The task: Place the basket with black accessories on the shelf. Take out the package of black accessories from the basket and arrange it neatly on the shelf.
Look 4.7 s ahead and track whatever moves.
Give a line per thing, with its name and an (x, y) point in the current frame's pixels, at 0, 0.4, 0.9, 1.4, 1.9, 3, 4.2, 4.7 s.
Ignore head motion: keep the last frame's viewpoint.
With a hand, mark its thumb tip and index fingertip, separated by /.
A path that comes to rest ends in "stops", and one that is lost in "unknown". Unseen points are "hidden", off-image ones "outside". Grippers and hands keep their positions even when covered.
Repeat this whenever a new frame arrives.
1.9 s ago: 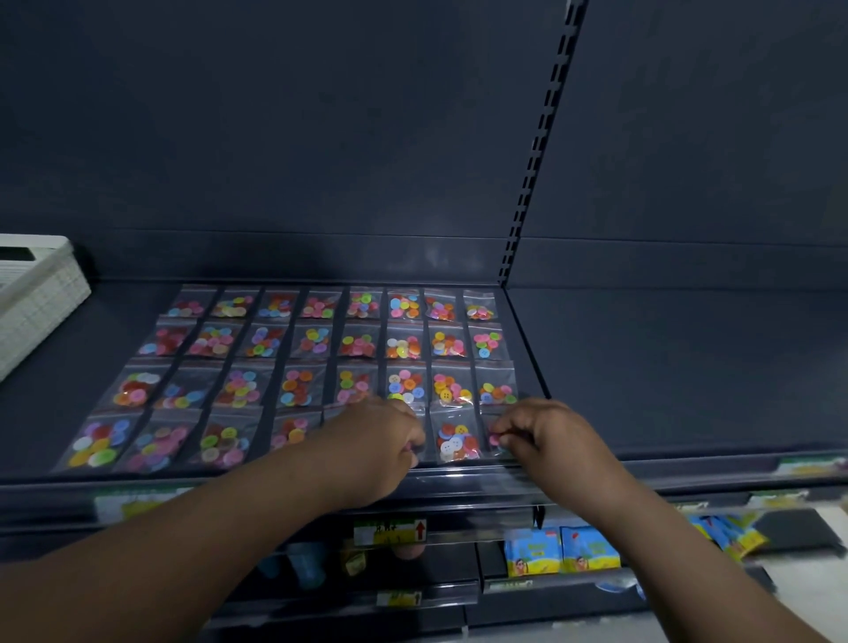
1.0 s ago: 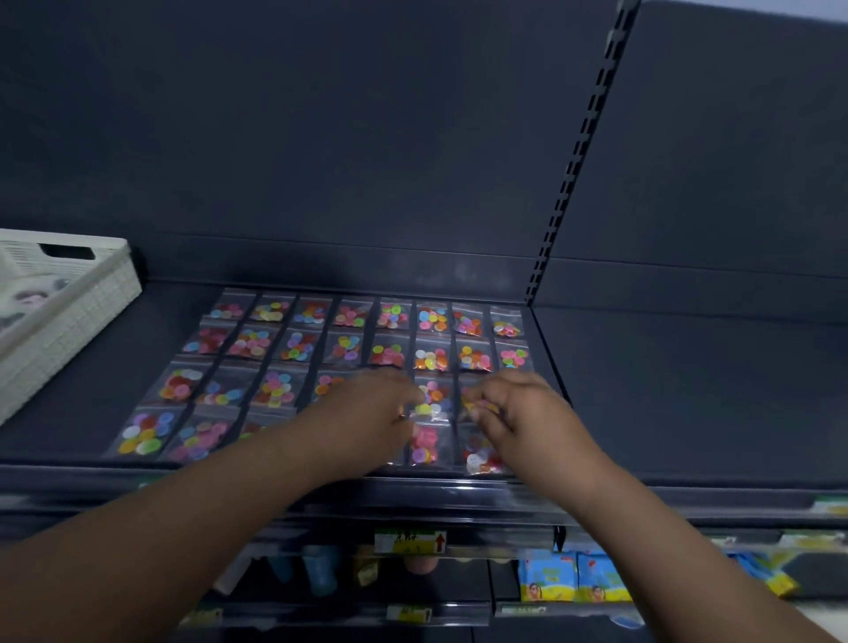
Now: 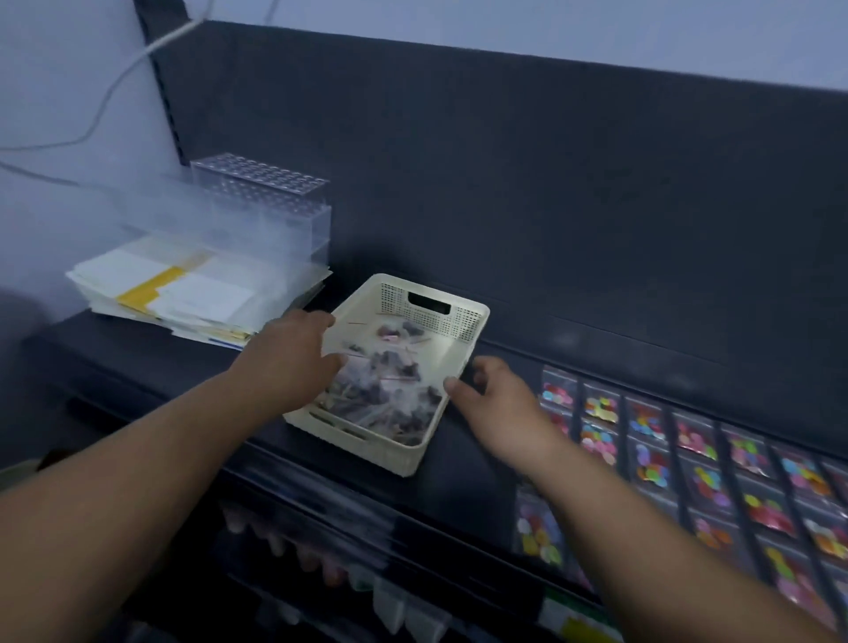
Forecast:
white plastic basket: (391, 371) (403, 381) (541, 386) outside outside outside outside outside
left hand: (346, 352)/(333, 318) (303, 344)/(327, 335) (454, 358)/(488, 345) outside outside outside outside outside
right hand: (448, 380)/(459, 365) (430, 406)/(427, 385) (660, 487)/(629, 447) unknown

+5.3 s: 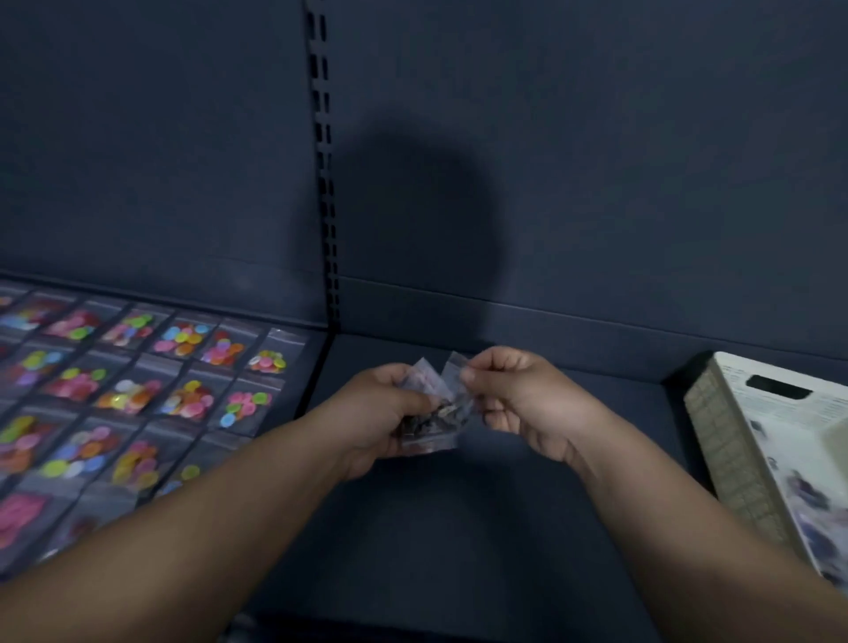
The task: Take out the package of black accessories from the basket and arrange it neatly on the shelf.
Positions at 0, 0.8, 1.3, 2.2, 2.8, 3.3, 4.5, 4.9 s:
small bag of black accessories: (456, 382) (406, 364) (407, 374) (412, 367) stops
left hand: (440, 403)/(443, 391) (366, 377)/(366, 366) (362, 376)/(362, 367) (396, 383)/(405, 358) (411, 393)/(420, 368) (415, 397)/(423, 374) (424, 400)/(428, 372) (456, 396)/(454, 380)
right hand: (456, 375)/(468, 376) (418, 387)/(418, 371) (412, 408)/(398, 369) (401, 369)/(405, 373) (472, 355)/(477, 348) (470, 381)/(462, 365) (460, 367)/(449, 374) (480, 379)/(492, 380)

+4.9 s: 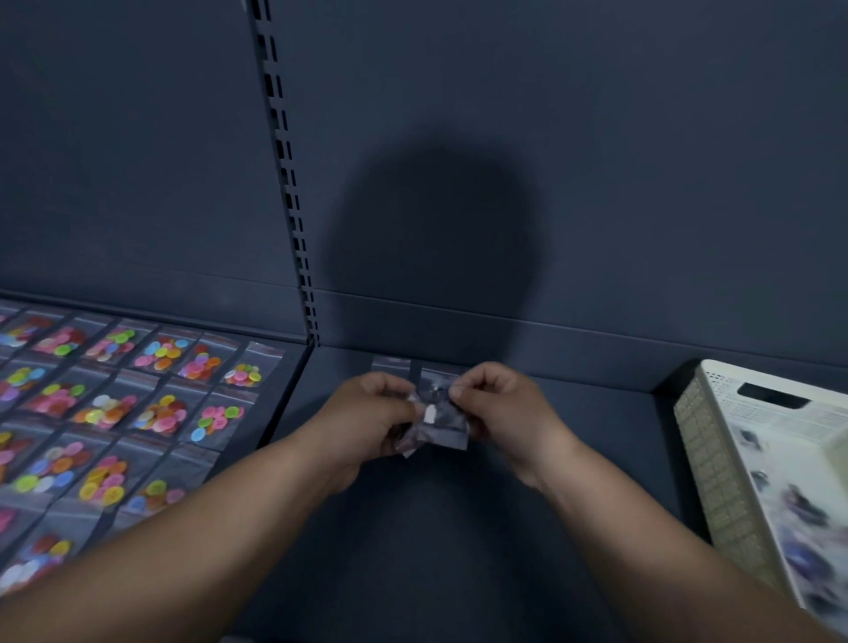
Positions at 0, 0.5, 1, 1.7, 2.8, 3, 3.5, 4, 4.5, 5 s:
small bag of black accessories: (444, 416) (497, 400) (488, 391) stops
small bag of black accessories: hidden (424, 435) (423, 433) (480, 414) (508, 417) (535, 408) (535, 404) (534, 394) (535, 398) (536, 402)
left hand: (422, 409)/(421, 393) (429, 416)/(431, 405) (416, 415)/(428, 400) (464, 406)/(462, 404) (508, 416)/(508, 418) (510, 414)/(509, 410) (499, 443)/(512, 397) (506, 443)/(515, 391) (608, 436)/(613, 369) (772, 480)/(756, 413)
right hand: (448, 391)/(457, 392) (528, 426)/(499, 413) (477, 423)/(474, 379) (492, 419)/(503, 418) (516, 434)/(519, 417) (543, 419)/(551, 405) (529, 439)/(527, 398) (523, 424)/(522, 385) (668, 447)/(667, 390) (742, 482)/(742, 421)

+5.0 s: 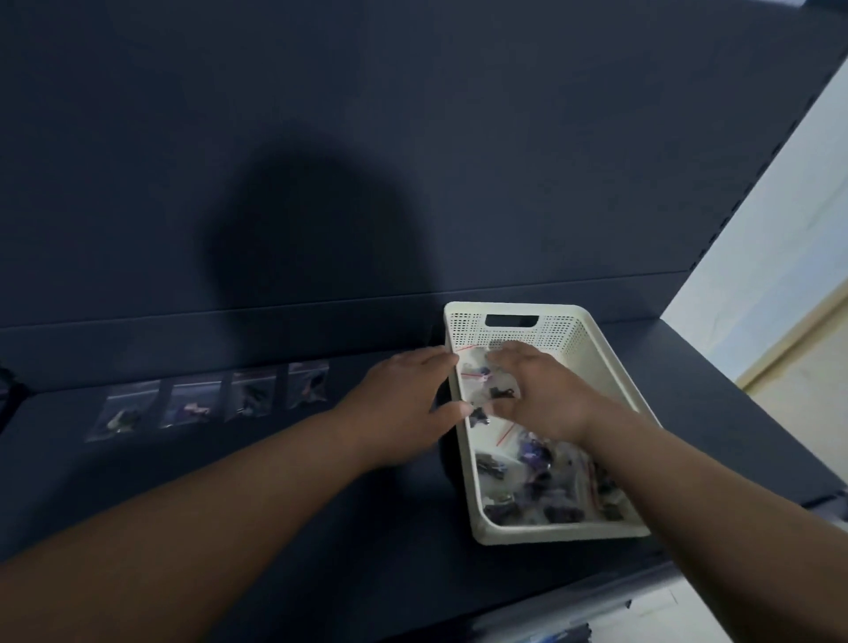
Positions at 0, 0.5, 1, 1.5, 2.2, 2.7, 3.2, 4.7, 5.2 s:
small bag of black accessories: hidden hidden hidden hidden (301, 455) (343, 417) (353, 415) (357, 379) (357, 379)
small bag of black accessories: hidden hidden hidden hidden hidden hidden hidden (293, 447) (400, 371)
small bag of black accessories: hidden hidden hidden hidden (189, 485) (213, 472) (236, 461) (270, 413) (293, 416)
left hand: (472, 397)/(466, 340) (477, 397)/(472, 344) (472, 373)/(459, 323) (326, 373)/(339, 371) (228, 497)/(223, 466) (246, 492)/(252, 450) (265, 478)/(269, 442) (296, 428)/(300, 402) (308, 417)/(312, 399)
right hand: (484, 403)/(486, 348) (495, 375)/(486, 381) (513, 338)/(515, 350) (373, 396)/(352, 343) (285, 454)/(282, 434) (351, 419)/(331, 419) (326, 460)/(347, 399) (360, 397)/(351, 392) (400, 375)/(413, 369)

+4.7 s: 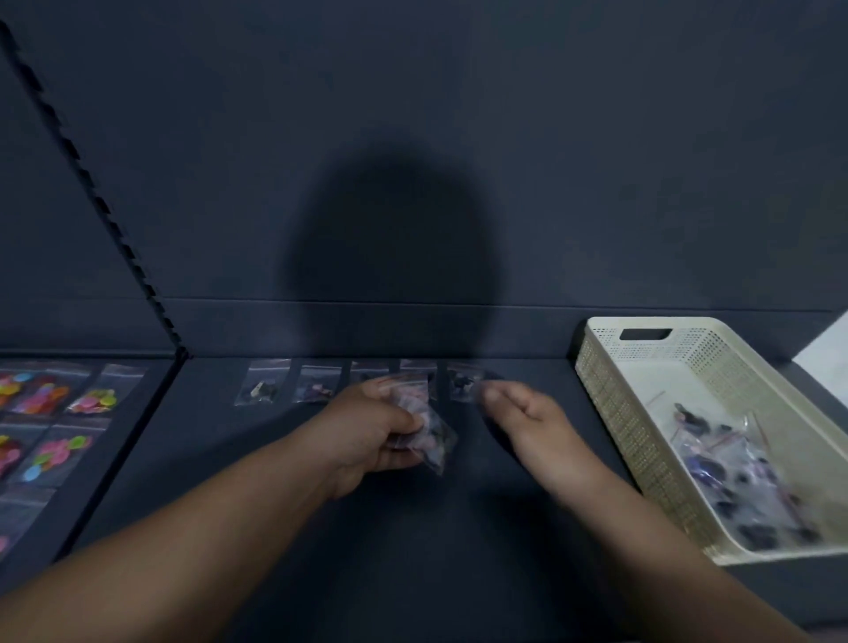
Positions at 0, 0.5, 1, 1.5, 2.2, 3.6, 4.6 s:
small bag of black accessories: (433, 440) (517, 381) stops
small bag of black accessories: (409, 404) (421, 411) (432, 411) (426, 413) (300, 434) (239, 430) (239, 430)
left hand: (423, 422)/(428, 398) (431, 413)/(434, 396) (446, 421)/(446, 399) (436, 424)/(440, 401) (290, 450)/(291, 427) (390, 393)/(396, 354) (646, 411)/(656, 377)
right hand: (480, 401)/(469, 395) (512, 385)/(525, 381) (509, 425)/(513, 375) (503, 427)/(508, 377) (304, 460)/(309, 456) (454, 384)/(454, 341) (694, 403)/(680, 399)

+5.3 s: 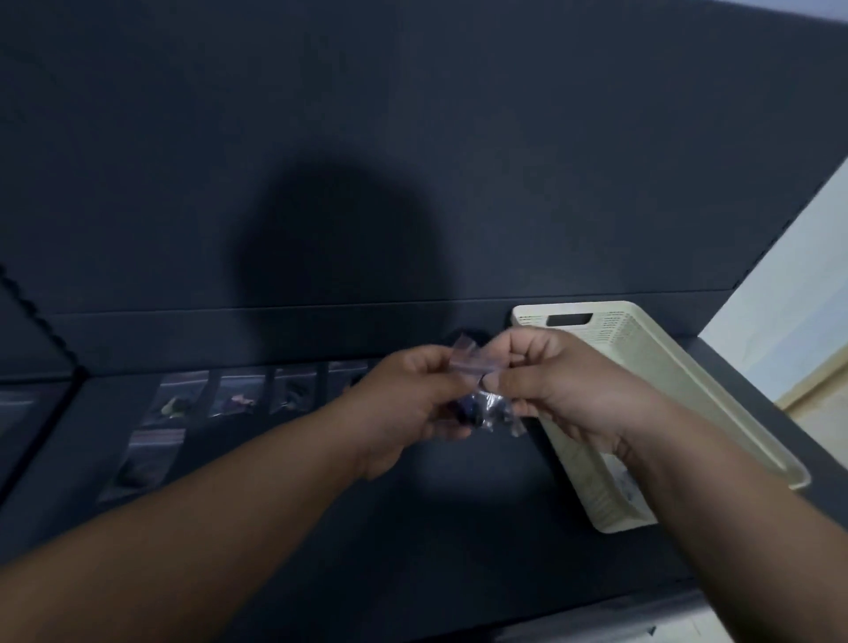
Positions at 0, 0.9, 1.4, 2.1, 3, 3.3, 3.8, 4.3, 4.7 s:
small bag of black accessories: hidden (294, 476) (244, 475) (200, 447) (197, 466) (197, 466) (197, 466) hidden hidden
small bag of black accessories: hidden hidden hidden hidden (274, 406) (274, 448) (272, 453) (280, 456) (280, 456)
small bag of black accessories: (477, 391) (196, 467) (146, 457) (92, 443) (177, 434) (171, 429) (180, 427) (236, 422) (341, 426)
left hand: (475, 385)/(488, 373) (180, 456)/(194, 449) (129, 443)/(146, 436) (78, 430)/(87, 420) (170, 428)/(186, 409) (162, 424)/(175, 406) (174, 429)/(187, 411) (223, 431)/(240, 408) (274, 443)/(286, 419)
right hand: (481, 389)/(476, 370) (296, 512)/(276, 497) (213, 555)/(222, 471) (150, 535)/(199, 442) (297, 407)/(292, 404) (277, 468)/(280, 463) (288, 474)/(282, 455) (283, 417)/(276, 435) (353, 420)/(355, 423)

